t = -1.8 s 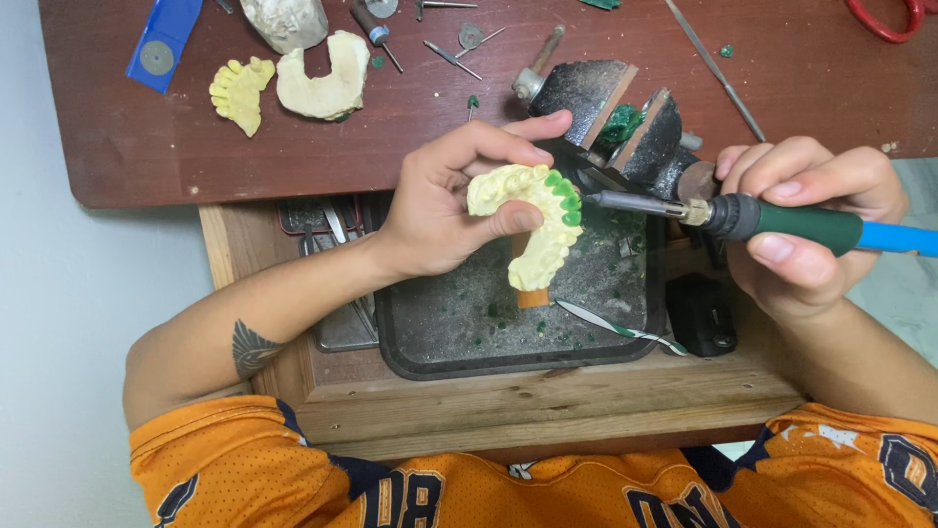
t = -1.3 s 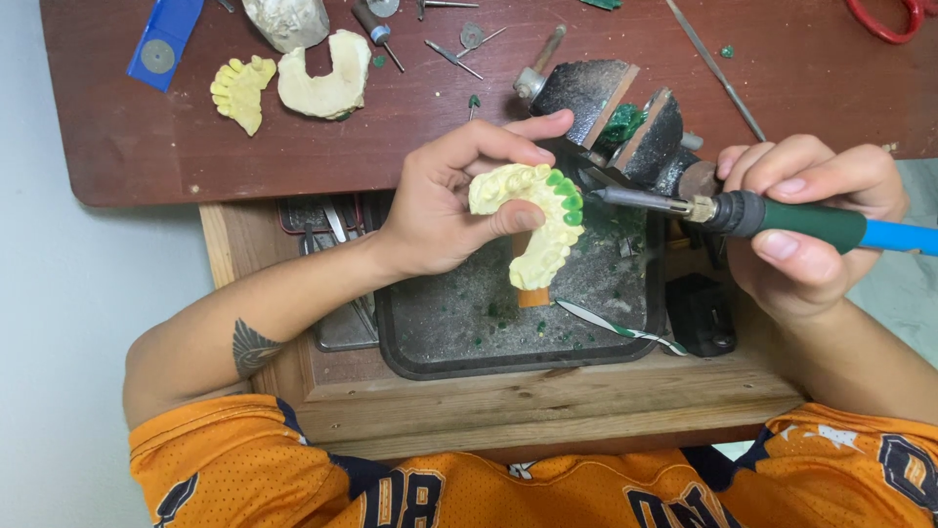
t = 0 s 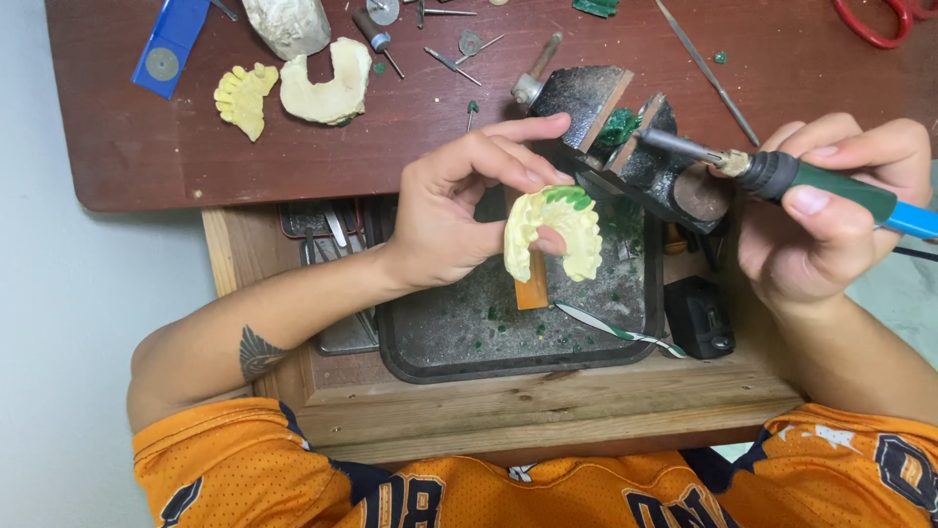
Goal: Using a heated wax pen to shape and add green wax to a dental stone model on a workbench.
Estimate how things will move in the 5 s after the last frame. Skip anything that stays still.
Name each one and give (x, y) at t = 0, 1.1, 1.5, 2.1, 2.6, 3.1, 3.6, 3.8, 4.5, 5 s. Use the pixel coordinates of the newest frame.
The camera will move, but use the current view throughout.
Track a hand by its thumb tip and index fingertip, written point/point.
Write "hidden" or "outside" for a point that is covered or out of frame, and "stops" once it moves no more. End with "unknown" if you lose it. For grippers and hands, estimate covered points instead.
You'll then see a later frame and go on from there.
green and blue heated wax pen: (787, 177) (788, 180) (785, 179) (785, 196) (762, 225) (759, 224) (763, 222) stops
left hand: (553, 254)/(524, 197) (554, 246)/(534, 183) stops
right hand: (807, 194)/(837, 161) (810, 193)/(841, 160) (807, 193)/(839, 162) (799, 212)/(833, 175) (751, 244)/(793, 203) (749, 243)/(792, 203) (754, 241)/(798, 201) (751, 242)/(794, 200) (752, 242)/(797, 201) (757, 238)/(802, 197)

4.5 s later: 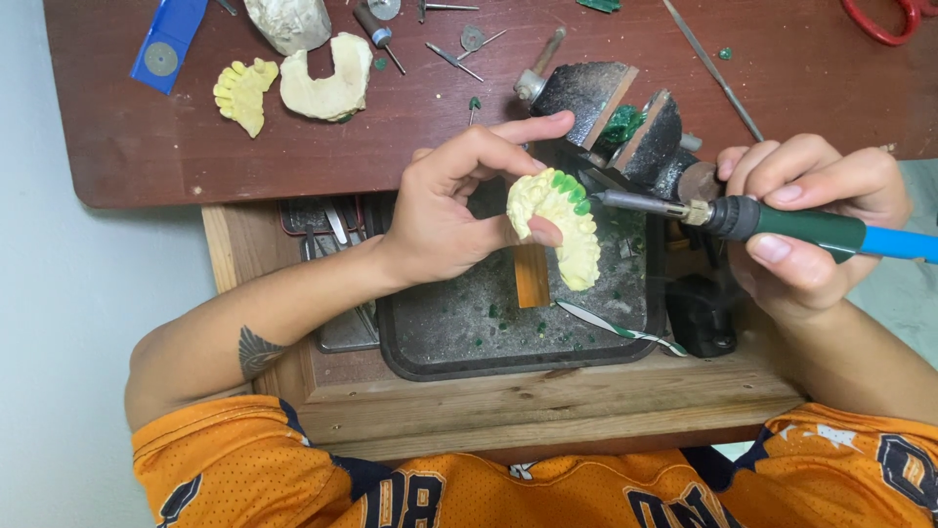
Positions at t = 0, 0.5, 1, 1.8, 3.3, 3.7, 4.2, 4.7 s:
green and blue heated wax pen: (765, 221) (770, 218) (796, 186) (793, 187) (764, 230) stops
right hand: (756, 242)/(802, 201) (761, 238)/(807, 197) (812, 203)/(846, 167) (810, 198)/(845, 168) (753, 247)/(793, 208) stops

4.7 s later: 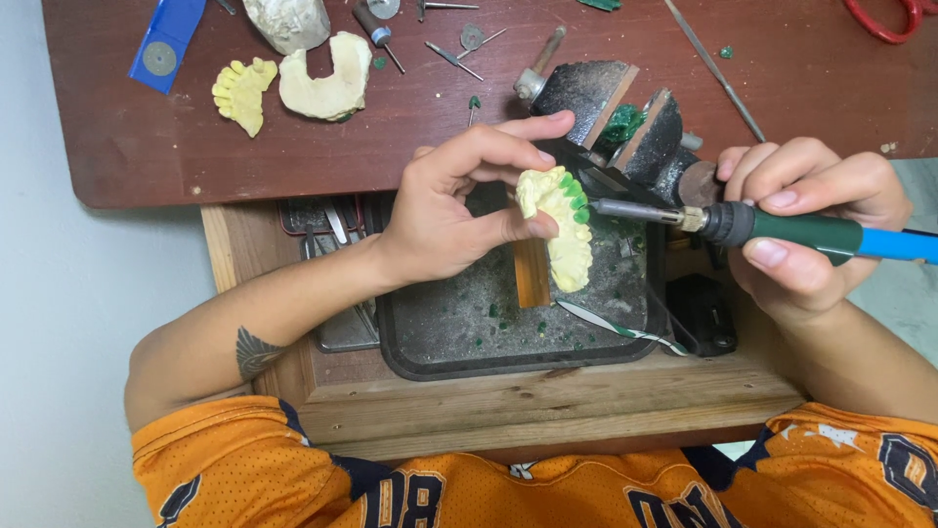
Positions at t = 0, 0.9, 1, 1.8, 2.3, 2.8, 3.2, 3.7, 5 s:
green and blue heated wax pen: (762, 227) (762, 227) (760, 227) (762, 227) (762, 225) (782, 208) (799, 186) (795, 183) (762, 229)
right hand: (752, 246)/(795, 206) (750, 245)/(793, 206) (748, 246)/(791, 207) (753, 244)/(794, 205) (753, 243)/(796, 204) (794, 229)/(831, 187) (817, 201)/(852, 166) (813, 196)/(848, 165) (746, 246)/(791, 208)

